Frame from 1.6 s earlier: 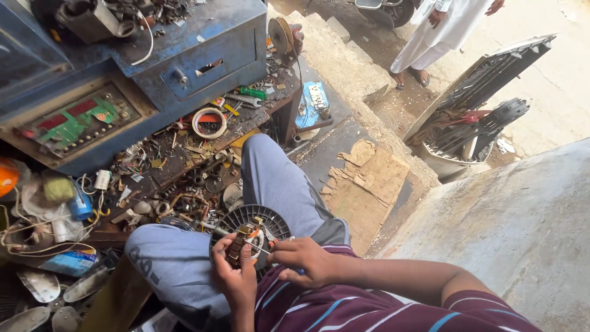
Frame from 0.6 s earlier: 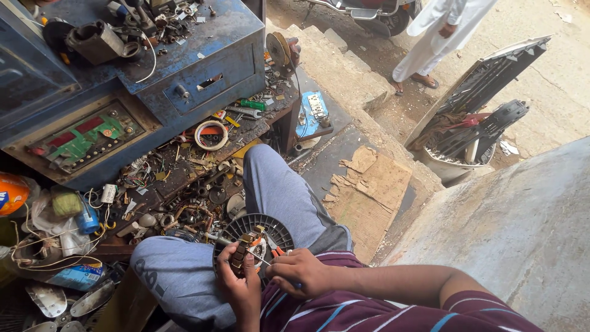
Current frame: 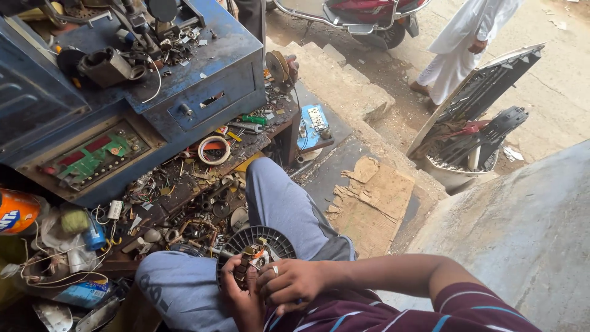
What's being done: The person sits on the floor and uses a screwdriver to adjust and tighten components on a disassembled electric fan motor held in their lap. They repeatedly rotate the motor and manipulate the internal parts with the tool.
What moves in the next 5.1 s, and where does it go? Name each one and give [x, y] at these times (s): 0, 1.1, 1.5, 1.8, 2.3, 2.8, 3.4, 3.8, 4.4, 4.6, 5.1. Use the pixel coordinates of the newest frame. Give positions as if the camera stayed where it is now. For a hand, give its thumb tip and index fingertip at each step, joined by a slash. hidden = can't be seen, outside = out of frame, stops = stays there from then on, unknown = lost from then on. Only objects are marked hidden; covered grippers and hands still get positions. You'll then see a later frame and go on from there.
blue-handled screwdriver: [278, 286] [278, 288] [283, 291] [274, 289] [271, 293] [261, 304] [266, 299] [258, 307] [250, 312] [240, 311] [242, 294]
left hand: [250, 267]/[238, 261] [251, 269]/[240, 263] [252, 267]/[241, 261] [254, 266]/[244, 261] [251, 265]/[241, 260] [251, 265]/[241, 263] [250, 266]/[240, 264] [251, 264]/[240, 263] [241, 278]/[229, 264] [232, 288]/[229, 266] [247, 272]/[235, 272]
right hand: [276, 313]/[279, 298] [270, 304]/[278, 299] [273, 310]/[276, 303] [266, 314]/[274, 304] [270, 331]/[278, 305] outside/[263, 321] outside/[273, 316] outside/[262, 327] outside/[253, 331] outside/[243, 328] outside/[238, 322]

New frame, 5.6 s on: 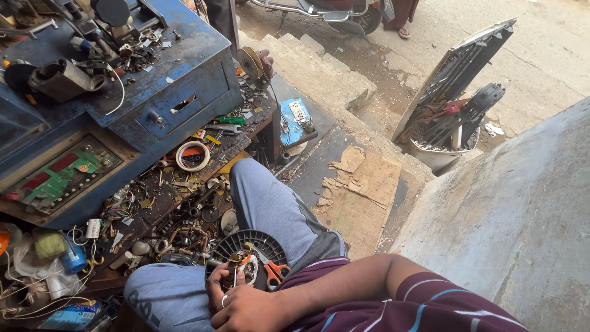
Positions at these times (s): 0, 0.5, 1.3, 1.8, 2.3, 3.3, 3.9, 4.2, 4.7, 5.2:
copper-wound fan motor: [237, 267] [242, 268] [244, 267] [247, 254] [237, 257] [236, 256] [242, 255] [241, 254] [240, 251] [234, 259]
blue-handled screwdriver: [234, 297] [253, 291] [274, 292] [276, 264] [261, 262] [258, 264] [267, 259] [292, 268] [291, 220] [290, 236]
left hand: [242, 271]/[228, 274] [242, 287]/[229, 274] [243, 273]/[232, 269] [248, 263]/[234, 257] [240, 258]/[228, 257] [240, 257]/[227, 256] [246, 257]/[231, 254] [246, 256]/[227, 252] [259, 245]/[218, 233] [246, 254]/[214, 255]
right hand: outside/[234, 323] [250, 324]/[252, 316] [278, 323]/[276, 311] [289, 304]/[286, 298] [286, 282]/[283, 282] [279, 275]/[282, 275] [284, 270]/[283, 272] [306, 282]/[305, 277] [299, 234]/[293, 232] [301, 208]/[289, 237]

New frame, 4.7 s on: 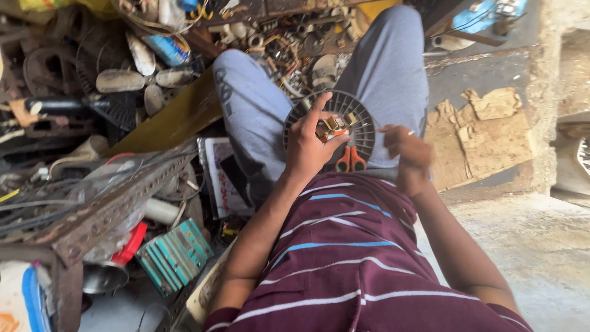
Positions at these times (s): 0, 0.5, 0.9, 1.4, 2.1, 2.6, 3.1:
copper-wound fan motor: [330, 128] [321, 130] [322, 133] [323, 134] [322, 132] [321, 131] [317, 134]
blue-handled screwdriver: [404, 148] [386, 159] [379, 151] [377, 150] [363, 166] [344, 169] [358, 167]
left hand: [349, 138]/[328, 94] [333, 137]/[308, 111] [319, 143]/[299, 123] [321, 147]/[305, 123] [320, 144]/[312, 128] stops
right hand: [398, 167]/[394, 159] [425, 146]/[385, 159] [379, 154]/[377, 152] [374, 148]/[372, 146] [352, 167]/[357, 167] [334, 173]/[341, 174] [355, 169]/[358, 168]

